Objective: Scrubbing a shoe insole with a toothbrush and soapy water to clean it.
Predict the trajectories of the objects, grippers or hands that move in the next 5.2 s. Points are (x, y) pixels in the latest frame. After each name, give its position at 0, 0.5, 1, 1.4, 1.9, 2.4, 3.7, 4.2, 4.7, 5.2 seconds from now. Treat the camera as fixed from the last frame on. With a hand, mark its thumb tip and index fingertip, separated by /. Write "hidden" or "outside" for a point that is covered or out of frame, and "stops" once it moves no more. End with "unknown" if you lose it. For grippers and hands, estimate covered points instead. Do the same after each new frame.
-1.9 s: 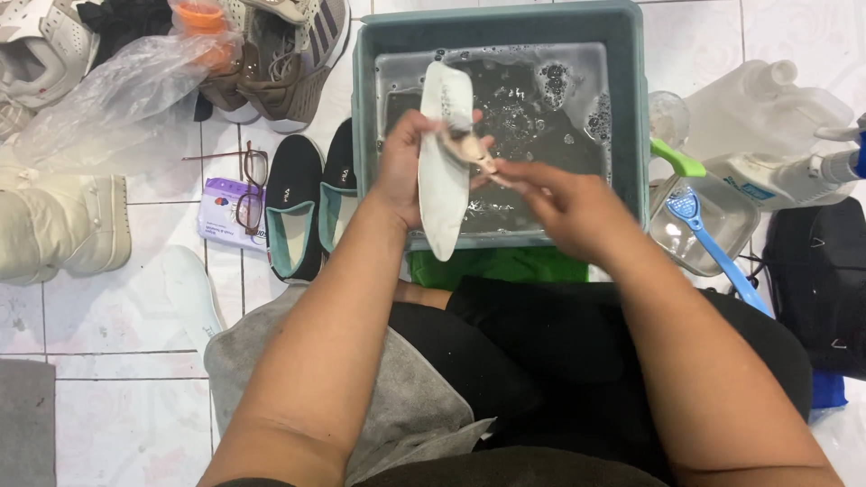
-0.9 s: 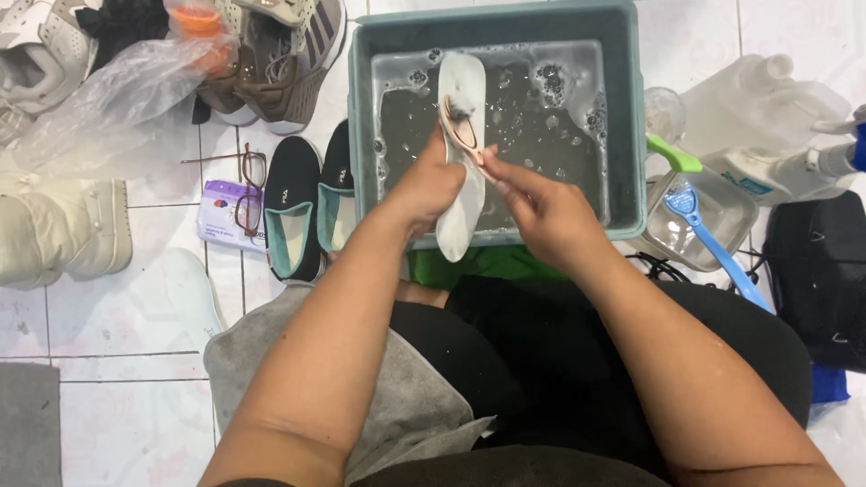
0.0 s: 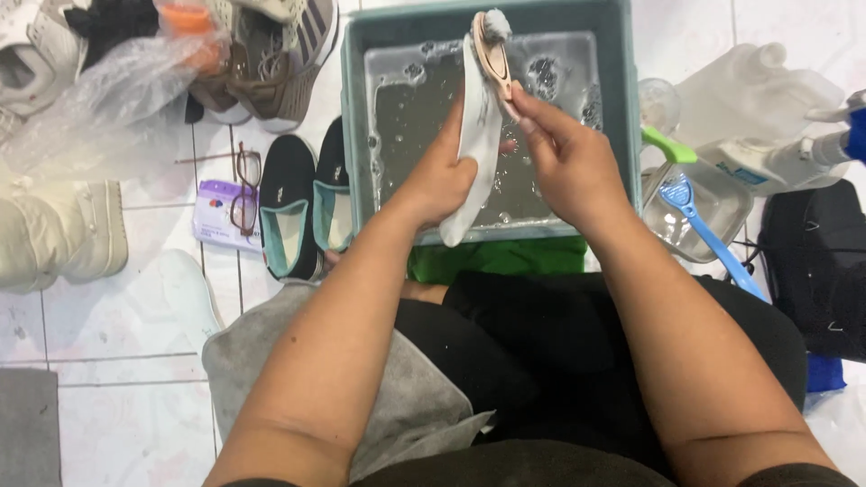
white shoe insole: (478, 139) (460, 125) (408, 96) (440, 142) (463, 191) (417, 127) (441, 145) (452, 155) (418, 134) (420, 131)
pink scrub brush: (518, 111) (543, 101) (517, 146) (553, 125) (534, 143) (559, 140) (471, 160) (494, 134) (479, 172) (477, 188)
left hand: (472, 158)/(475, 79) (469, 143)/(427, 46) (425, 118)/(428, 55) (366, 103)/(458, 114) (465, 186)/(499, 158) (388, 84)/(449, 88) (409, 103)/(458, 128) (434, 103)/(488, 118) (373, 82)/(439, 107) (416, 108)/(448, 124)
right hand: (521, 137)/(508, 101) (552, 112)/(542, 77) (497, 159)/(495, 162) (532, 150)/(541, 156) (525, 161)/(527, 147) (570, 141)/(554, 137) (480, 179)/(470, 169) (501, 141)/(487, 130) (489, 182)/(467, 160) (492, 195)/(467, 178)

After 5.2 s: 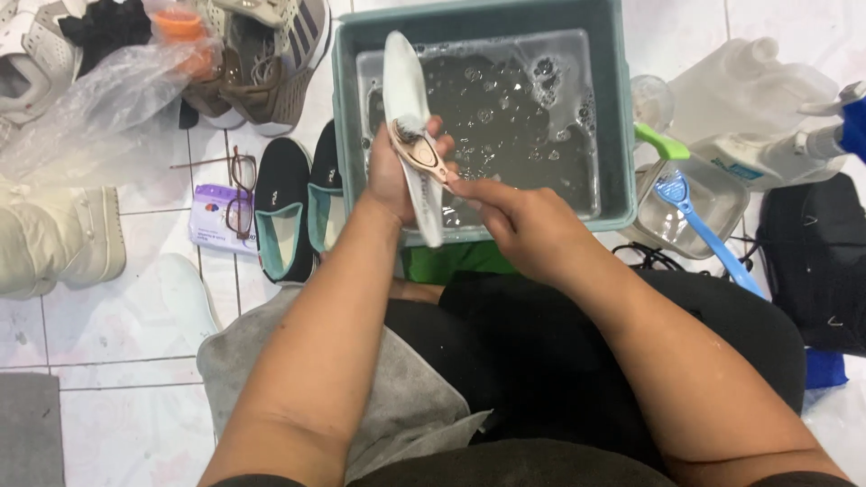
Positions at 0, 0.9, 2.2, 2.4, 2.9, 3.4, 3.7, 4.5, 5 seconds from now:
white shoe insole: (413, 138) (397, 134) (381, 125) (408, 101) (374, 83) (336, 86) (376, 90) (379, 97) (369, 105)
pink scrub brush: (468, 195) (449, 199) (464, 169) (487, 152) (519, 180) (451, 210) (460, 176) (470, 174) (457, 205)
left hand: (408, 116)/(440, 132) (350, 89)/(416, 113) (352, 102)/(391, 34) (406, 108)/(444, 79) (368, 97)/(409, 76) (337, 98)/(367, 74) (366, 101)/(410, 87) (363, 96)/(409, 84) (346, 105)/(364, 32)
right hand: (483, 202)/(459, 185) (461, 215)/(437, 189) (447, 197)/(455, 203) (460, 176)/(467, 183) (523, 175)/(523, 176) (463, 219)/(448, 205) (469, 193)/(457, 178) (474, 190)/(460, 169) (468, 211)/(452, 190)

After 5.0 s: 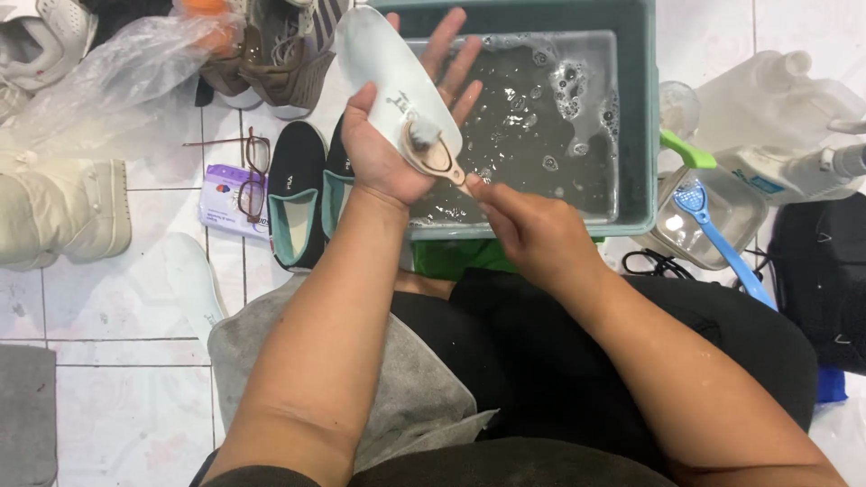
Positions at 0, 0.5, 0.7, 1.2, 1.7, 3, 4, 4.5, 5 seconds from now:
white shoe insole: (396, 92) (374, 66) (395, 77) (368, 66) (352, 88) (391, 92) (423, 80) (403, 124) (421, 139)
pink scrub brush: (479, 199) (545, 141) (556, 143) (531, 151) (470, 195) (490, 163) (531, 142) (541, 157) (529, 147)
left hand: (374, 90)/(395, 15) (362, 83)/(423, 44) (384, 87)/(438, 41) (367, 69)/(398, 19) (346, 85)/(380, 64) (381, 96)/(379, 40) (443, 99)/(487, 61) (359, 62)/(406, 41) (383, 64)/(436, 57)
right hand: (490, 205)/(475, 184) (550, 154)/(537, 140) (563, 150)/(550, 138) (537, 164)/(518, 151) (477, 201)/(460, 185) (496, 174)/(483, 153) (509, 163)/(516, 168) (543, 160)/(548, 158) (537, 158)/(520, 144)

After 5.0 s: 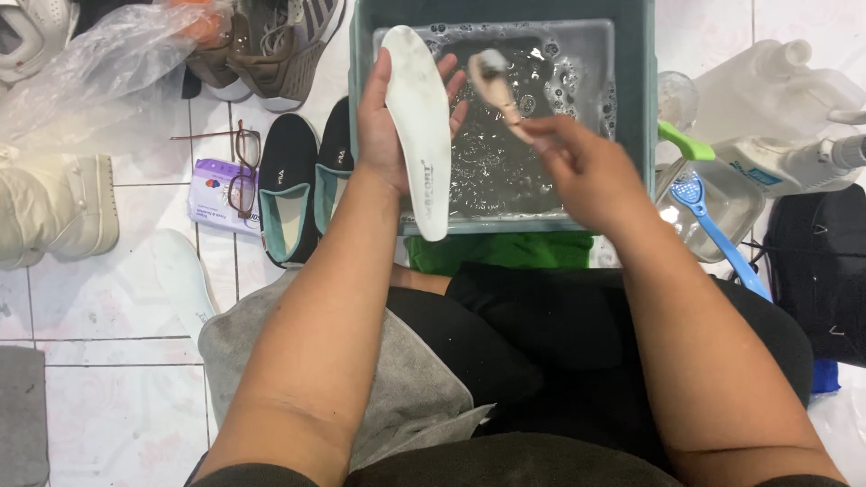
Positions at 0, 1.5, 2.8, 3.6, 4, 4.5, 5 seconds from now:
white shoe insole: (419, 130) (455, 127) (446, 150) (496, 152) (494, 157) (481, 143) (501, 170)
pink scrub brush: (530, 139) (494, 165) (544, 119) (518, 125) (520, 133) (513, 138) (538, 113)
left hand: (380, 52)/(435, 45) (421, 75)/(463, 72) (411, 70)/(467, 81) (474, 107)/(488, 100) (478, 128)/(491, 102) (463, 127)/(477, 80) (483, 137)/(497, 95)
right hand: (539, 151)/(521, 136) (505, 168)/(491, 146) (553, 133)/(532, 117) (527, 137)/(512, 117) (528, 152)/(511, 128) (520, 149)/(506, 132) (544, 119)/(528, 108)

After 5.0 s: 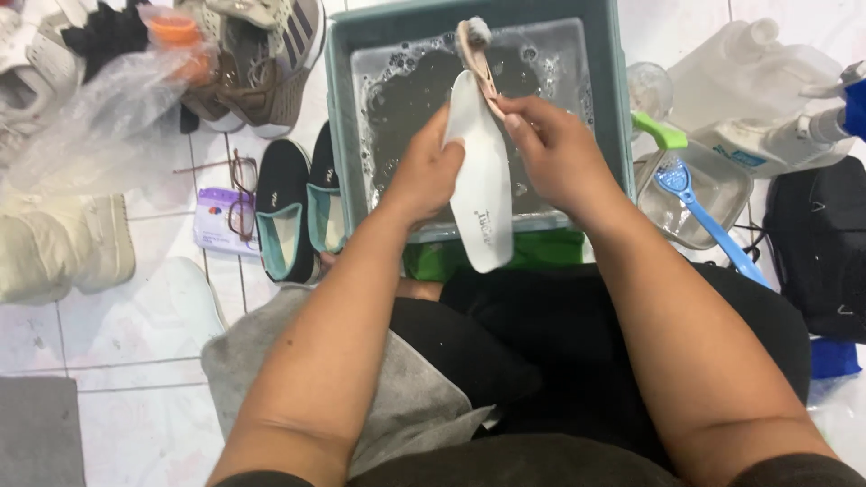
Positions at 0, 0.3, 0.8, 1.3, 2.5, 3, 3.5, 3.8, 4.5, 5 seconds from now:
white shoe insole: (479, 173) (443, 131) (445, 138) (424, 137) (414, 114) (442, 136) (444, 144) (453, 149) (426, 115) (438, 130)
pink scrub brush: (503, 116) (514, 117) (501, 156) (504, 145) (506, 132) (482, 121) (468, 158) (483, 154) (521, 103) (479, 122)
left hand: (458, 143)/(467, 102) (417, 103)/(421, 83) (412, 100)/(462, 95) (376, 79)/(449, 86) (385, 76)/(435, 64) (434, 154)/(437, 97) (446, 160)/(465, 114) (450, 160)/(463, 116) (418, 127)/(452, 64) (438, 164)/(444, 128)
right hand: (509, 121)/(494, 112) (503, 131)/(501, 124) (473, 156)/(484, 168) (484, 142)/(481, 161) (511, 127)/(494, 115) (493, 144)/(470, 114) (487, 174)/(465, 146) (495, 175)/(468, 147) (525, 106)/(512, 71) (496, 152)/(477, 123)

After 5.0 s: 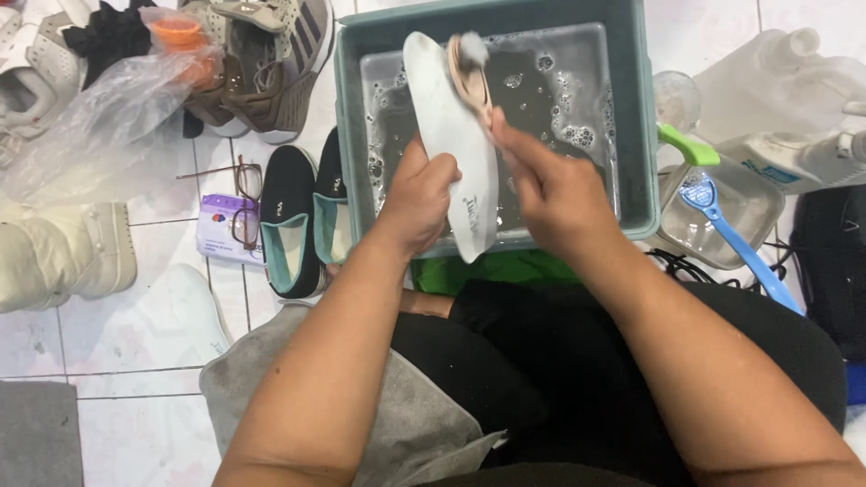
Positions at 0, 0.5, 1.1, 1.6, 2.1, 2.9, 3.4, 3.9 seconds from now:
white shoe insole: (453, 146) (436, 147) (497, 191) (475, 158) (433, 142) (387, 111) (378, 104) (379, 114)
pink scrub brush: (498, 142) (486, 197) (523, 123) (578, 118) (545, 150) (493, 164) (472, 206) (462, 206)
left hand: (452, 182)/(459, 144) (436, 178)/(440, 126) (479, 203)/(505, 162) (454, 173)/(524, 132) (385, 116)/(463, 71) (389, 108)/(433, 94) (386, 125)/(404, 106) (388, 123)/(415, 95)
right hand: (516, 174)/(496, 143) (501, 206)/(486, 178) (535, 152)/(520, 118) (584, 111)/(560, 94) (526, 161)/(518, 159) (500, 177)/(485, 153) (483, 213)/(463, 188) (482, 220)/(456, 190)

